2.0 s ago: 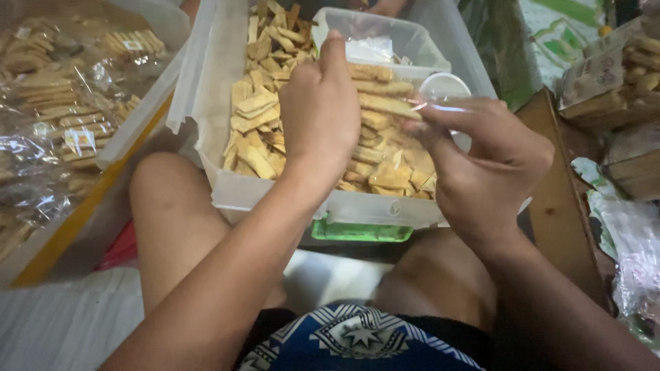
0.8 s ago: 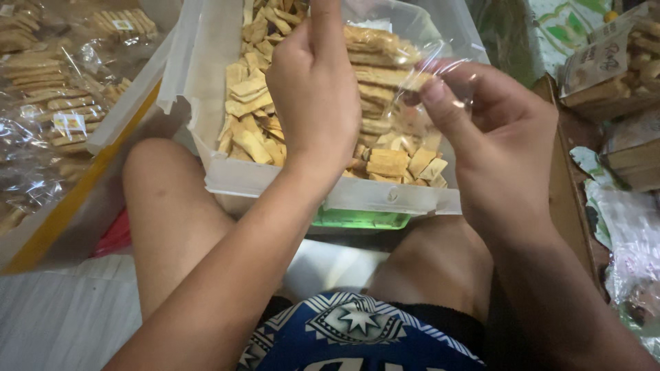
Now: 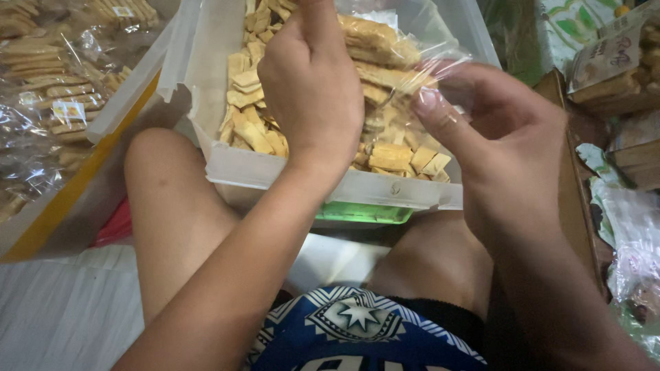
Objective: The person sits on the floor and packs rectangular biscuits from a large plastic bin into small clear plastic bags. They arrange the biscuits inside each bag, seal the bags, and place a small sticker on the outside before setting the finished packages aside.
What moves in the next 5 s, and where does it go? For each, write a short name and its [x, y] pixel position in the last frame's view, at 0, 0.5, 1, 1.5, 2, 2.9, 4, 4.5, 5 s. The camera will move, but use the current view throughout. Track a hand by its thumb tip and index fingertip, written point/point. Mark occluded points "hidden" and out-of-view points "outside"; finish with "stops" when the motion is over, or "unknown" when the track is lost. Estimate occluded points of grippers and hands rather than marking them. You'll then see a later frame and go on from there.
clear bag of stacked biscuits: [390, 80] [409, 71] [420, 85] [426, 80] [423, 82] [423, 79] [397, 92] [404, 107] [411, 108]
left hand: outside/[334, 67] [409, 39]/[394, 46] [426, 65]/[423, 62] [441, 61]/[408, 63] [433, 61]/[402, 73] [423, 40]/[415, 50] [344, 7]/[355, 86] [356, 18]/[367, 82] [359, 22]/[370, 73]
right hand: [427, 111]/[432, 89] [432, 76]/[415, 67] [447, 68]/[427, 64] [468, 66]/[431, 55] [455, 78]/[423, 66] [497, 81]/[497, 48] [451, 125]/[464, 94] [443, 122]/[456, 108] [446, 124]/[457, 107]

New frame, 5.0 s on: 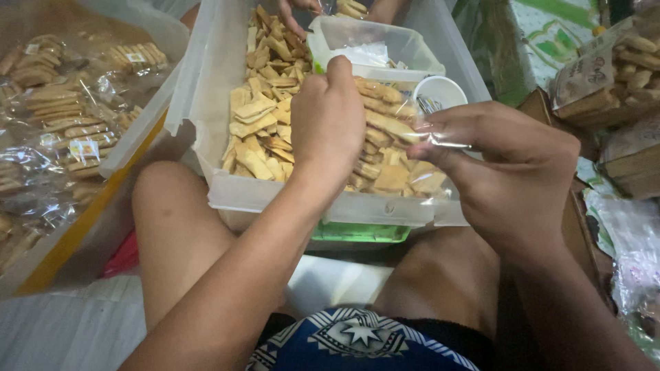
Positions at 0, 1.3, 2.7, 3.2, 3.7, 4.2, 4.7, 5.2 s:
clear bag of stacked biscuits: [388, 129] [382, 123] [371, 134] [368, 131] [416, 100] [424, 78] [407, 113] [382, 92]
left hand: [337, 58]/[352, 100] [334, 45]/[364, 65] [330, 63]/[357, 80] [330, 62]/[358, 79] [399, 80]/[401, 83] [413, 65]/[405, 33] [362, 42]/[402, 107] [382, 96]/[370, 78]
right hand: [416, 141]/[423, 126] [420, 126]/[450, 92] [387, 151]/[388, 97] [382, 146]/[387, 98] [474, 78]/[448, 73] [488, 87]/[479, 67] [481, 95]/[473, 113] [452, 105]/[445, 95]

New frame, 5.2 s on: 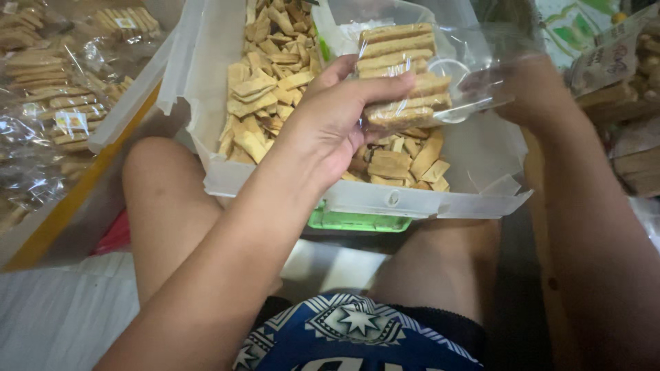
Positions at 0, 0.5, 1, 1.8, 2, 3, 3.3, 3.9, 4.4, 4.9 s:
clear bag of stacked biscuits: [404, 77] [395, 67] [401, 66] [400, 65] [403, 65] [400, 70] [399, 74] [401, 80] [401, 79] [403, 74]
small white and yellow sticker: hidden hidden hidden [508, 53] [539, 36] [454, 47] [442, 51] [431, 55] [429, 61] [408, 56]
left hand: [404, 82]/[391, 60] [390, 66]/[383, 58] [389, 66]/[384, 59] [388, 66]/[384, 58] [391, 61]/[389, 54] [418, 69]/[392, 46] [423, 75]/[389, 41] [424, 86]/[386, 47] [424, 88]/[387, 48] [418, 75]/[397, 49]
right hand: [476, 93]/[469, 82] [443, 114]/[450, 96] [452, 112]/[453, 100] [528, 66]/[531, 55] [557, 45]/[556, 48] [483, 62]/[488, 51] [471, 69]/[479, 55] [463, 75]/[470, 60] [456, 78]/[459, 67] [474, 78]/[448, 57]

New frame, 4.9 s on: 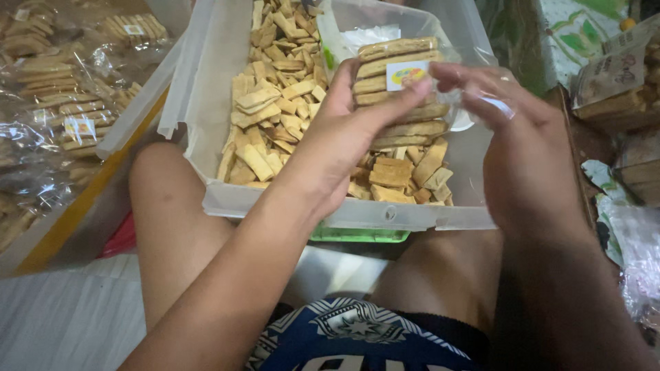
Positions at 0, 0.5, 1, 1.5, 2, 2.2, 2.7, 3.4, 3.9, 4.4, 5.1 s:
clear bag of stacked biscuits: [402, 91] [431, 111] [2, 52] [2, 95] [3, 144] stops
small white and yellow sticker: [407, 75] [421, 127] outside hidden hidden hidden hidden outside stops
small clear plastic bag: hidden hidden hidden hidden hidden hidden [478, 120] [413, 62] [396, 55] [387, 54] [364, 49]
left hand: [418, 90]/[398, 62] [407, 112]/[386, 29] outside [32, 26]/[8, 18] [387, 162]/[370, 154] [378, 151]/[354, 146] [426, 109]/[392, 28] [397, 111]/[397, 120] [388, 101]/[377, 123] [390, 107]/[388, 114] [387, 23]/[385, 80]
right hand: [473, 95]/[448, 72] [448, 43]/[435, 42] [408, 137]/[404, 127] [417, 131]/[410, 119] [570, 95]/[591, 98] [588, 195]/[624, 203] [547, 124]/[526, 128] [444, 17]/[431, 27] [429, 2]/[419, 21] outside [409, 93]/[405, 68]

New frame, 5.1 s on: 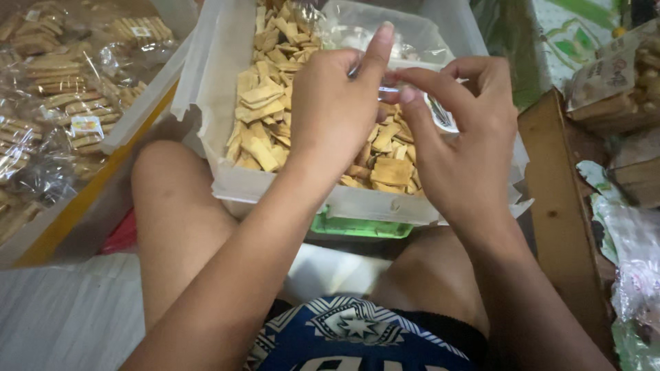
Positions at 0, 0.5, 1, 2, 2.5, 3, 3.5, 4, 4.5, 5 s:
small clear plastic bag: [366, 57] [398, 52] [396, 58] [321, 50] [335, 60] [342, 77] [330, 63] [310, 57] [312, 58] [343, 59]
rectangular biscuit: hidden hidden hidden hidden hidden hidden hidden hidden [316, 153] [451, 45]
left hand: [389, 32]/[387, 87] [399, 51]/[402, 68] [355, 48]/[360, 37] [314, 26]/[316, 32] [335, 46]/[338, 48] [332, 71]/[337, 58] [340, 31]/[335, 53] [303, 29]/[310, 34] [314, 36]/[322, 32] [310, 27]/[319, 23]
right hand: [411, 99]/[407, 76] [448, 83]/[457, 49] [438, 83]/[449, 21] [507, 130]/[493, 129] [513, 114]/[491, 120] [548, 84]/[510, 98] [369, 142]/[361, 135] [312, 158]/[305, 144] [325, 152]/[329, 142] [486, 62]/[487, 40]

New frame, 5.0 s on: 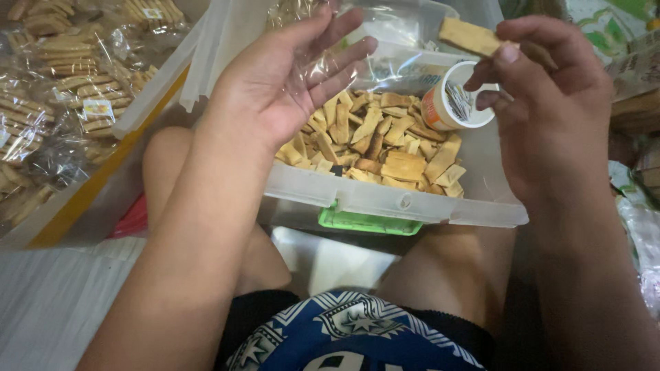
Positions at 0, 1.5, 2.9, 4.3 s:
small clear plastic bag: [356, 49] [411, 55] [347, 24] [410, 48]
rectangular biscuit: [471, 37] [390, 83] [363, 36] [395, 81]
left hand: [323, 14]/[332, 10] [383, 62]/[394, 52] [339, 22]/[333, 10] [385, 66]/[397, 45]
right hand: [508, 57]/[510, 34] [434, 86]/[427, 71] [342, 120]/[324, 111] [441, 75]/[462, 64]

